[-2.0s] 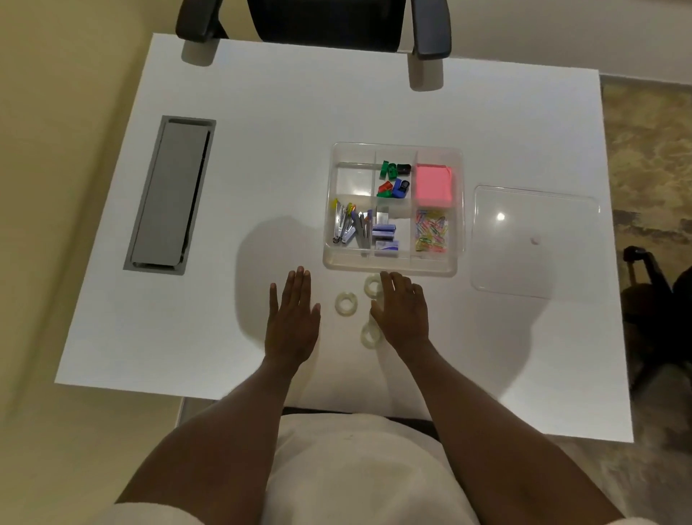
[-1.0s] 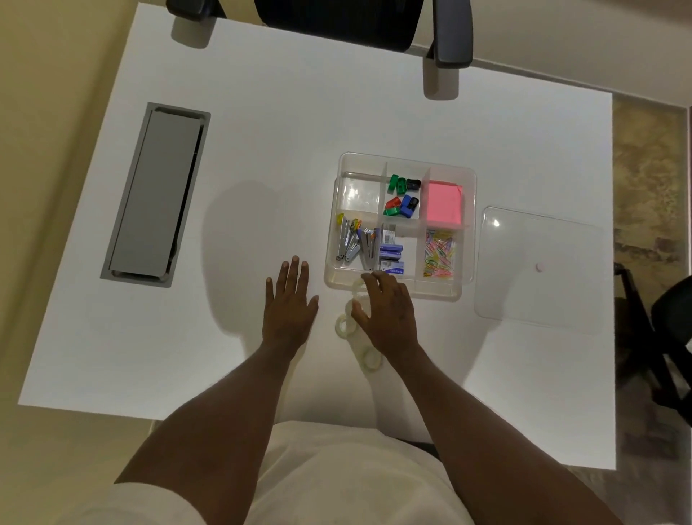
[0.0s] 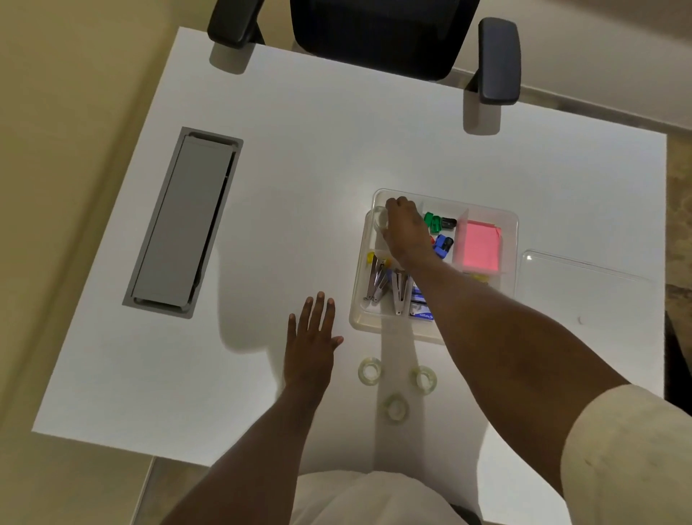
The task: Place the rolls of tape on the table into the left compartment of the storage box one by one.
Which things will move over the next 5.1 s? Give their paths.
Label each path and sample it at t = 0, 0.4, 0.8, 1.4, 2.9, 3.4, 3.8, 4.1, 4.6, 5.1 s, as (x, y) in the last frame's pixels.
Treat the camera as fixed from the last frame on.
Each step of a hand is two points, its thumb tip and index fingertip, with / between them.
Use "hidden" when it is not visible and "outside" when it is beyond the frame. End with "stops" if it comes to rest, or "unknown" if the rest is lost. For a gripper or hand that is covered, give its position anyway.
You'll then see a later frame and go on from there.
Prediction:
clear tape roll: (371, 371) (371, 371) (371, 371) (370, 372) (395, 224) stops
clear tape roll: (424, 379) (424, 379) (424, 379) (424, 379) (424, 379) (424, 379) (423, 375) (423, 373) (416, 371) (408, 274)
right hand: (393, 227)/(390, 210) (395, 240)/(395, 224) (381, 315)/(384, 304) (364, 391)/(374, 355) (406, 230)/(404, 214) (402, 266)/(402, 248) (403, 351)/(406, 335) (410, 391)/(428, 364) (412, 387)/(426, 362) (404, 294)/(418, 265)

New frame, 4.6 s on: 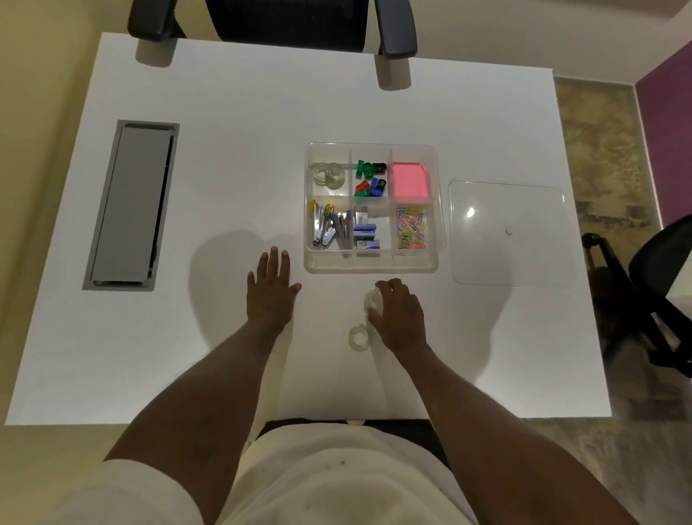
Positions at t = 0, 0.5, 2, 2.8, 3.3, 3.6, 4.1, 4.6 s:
clear tape roll: (374, 301) (347, 210) (326, 194) stops
clear tape roll: (359, 338) (359, 338) (359, 338) (361, 335) (355, 317) (346, 243) (339, 179) (335, 190)
right hand: (369, 310)/(379, 286) (344, 224)/(352, 196) (334, 215)/(339, 202) (352, 348)/(358, 319) (354, 330)/(355, 300) (347, 259)/(344, 227) (333, 184)/(343, 163) (331, 187)/(342, 170)

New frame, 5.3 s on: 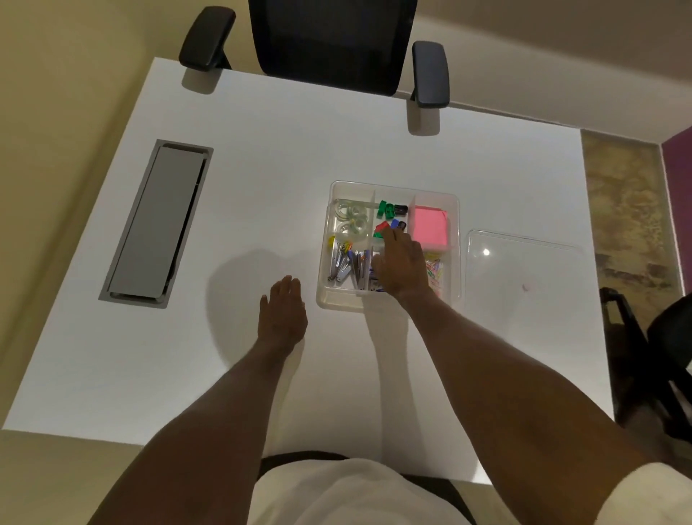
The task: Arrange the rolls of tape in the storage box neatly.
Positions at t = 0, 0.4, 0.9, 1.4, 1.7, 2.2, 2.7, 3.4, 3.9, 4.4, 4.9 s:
left hand: (298, 303)/(293, 279) (329, 246)/(323, 219) (349, 227)/(345, 196) (363, 223)/(350, 199) (366, 225)/(353, 198) (358, 221)/(355, 197) (350, 222)/(341, 219) (358, 227)/(346, 240) (364, 226)/(350, 233) (362, 231)/(349, 232) (362, 232)/(349, 239)
right hand: (379, 258)/(383, 235) (377, 251)/(376, 230) (355, 227)/(357, 204) (353, 219)/(356, 202) (354, 220)/(360, 205) (360, 220)/(365, 200) (372, 230)/(369, 219) (367, 232)/(367, 229) (364, 234)/(366, 224) stops

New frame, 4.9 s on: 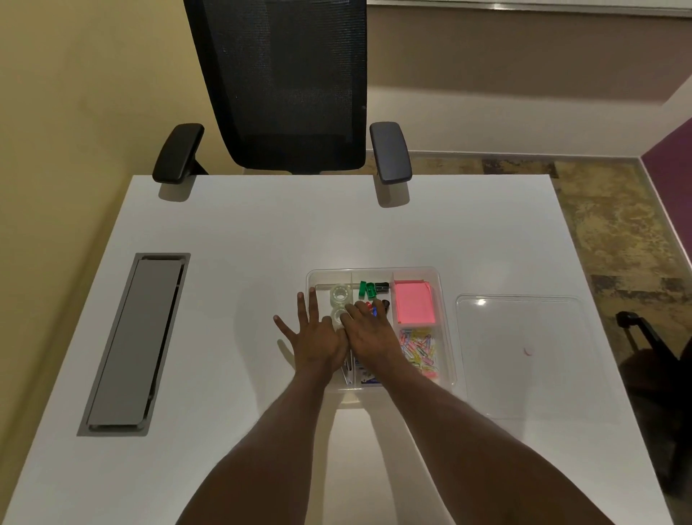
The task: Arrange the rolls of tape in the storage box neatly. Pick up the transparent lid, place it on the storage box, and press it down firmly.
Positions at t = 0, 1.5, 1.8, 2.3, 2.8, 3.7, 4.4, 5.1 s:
transparent plastic lid: (528, 352) (528, 352) (528, 352) (528, 352) (527, 353) (528, 293) (412, 289) (386, 329)
left hand: (342, 323)/(332, 329) (454, 402)/(441, 370) (499, 390)/(484, 360) (504, 358)/(484, 331) (486, 349)/(463, 324) (444, 284)/(458, 289) (309, 310)/(309, 298) (307, 346)/(301, 335)
right hand: (345, 328)/(345, 313) (507, 413)/(516, 387) (556, 399)/(565, 374) (583, 355)/(592, 331) (580, 342)/(596, 334) (644, 289)/(629, 287) (529, 297)/(525, 290) (471, 336)/(480, 336)

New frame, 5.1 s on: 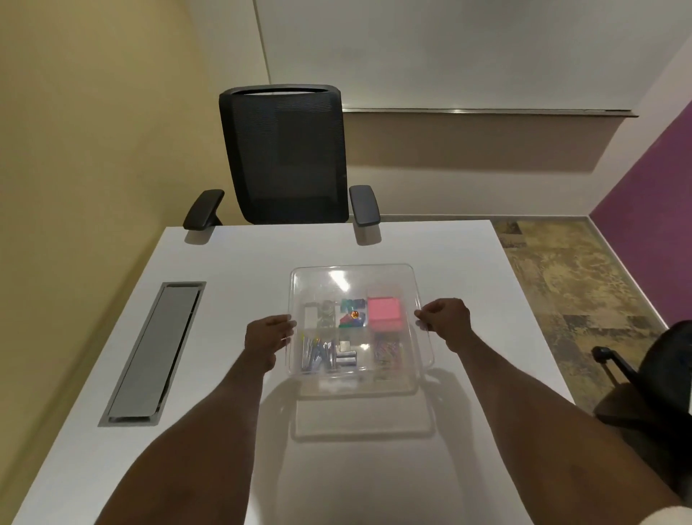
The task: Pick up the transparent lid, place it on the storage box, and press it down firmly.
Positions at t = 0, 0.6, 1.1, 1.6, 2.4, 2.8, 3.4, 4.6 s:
transparent plastic lid: (356, 317) (353, 326) (353, 330) stops
left hand: (295, 327)/(291, 323) (297, 331)/(292, 331) (299, 336)/(296, 336) (315, 300)/(304, 279) (323, 306)/(305, 286) (341, 304)/(331, 280) (371, 312)/(359, 288) (330, 347)/(319, 326)
right hand: (417, 316)/(425, 318) (408, 323)/(409, 325) (411, 330)/(413, 330) (387, 299)/(401, 280) (384, 306)/(391, 281) (385, 306)/(390, 282) (391, 340)/(396, 324) (389, 336)/(397, 322)

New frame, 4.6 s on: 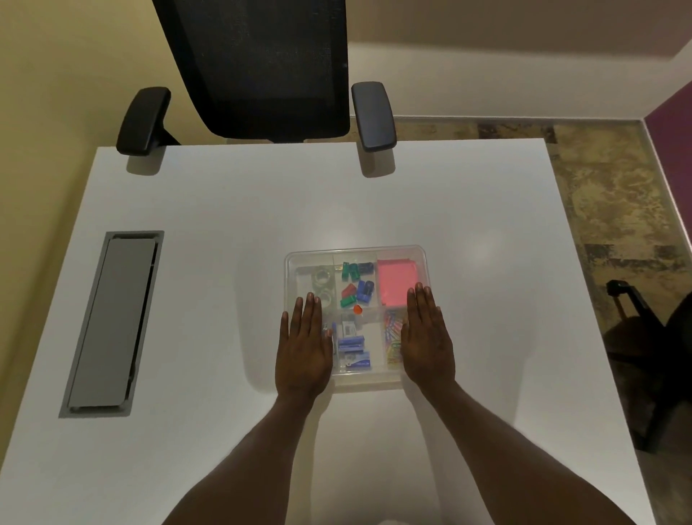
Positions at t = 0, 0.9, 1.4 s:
left hand: (329, 331)/(314, 301) (366, 361)/(352, 322) (351, 374)/(349, 337)
right hand: (405, 320)/(415, 297) (361, 367)/(367, 329) (373, 378)/(367, 346)

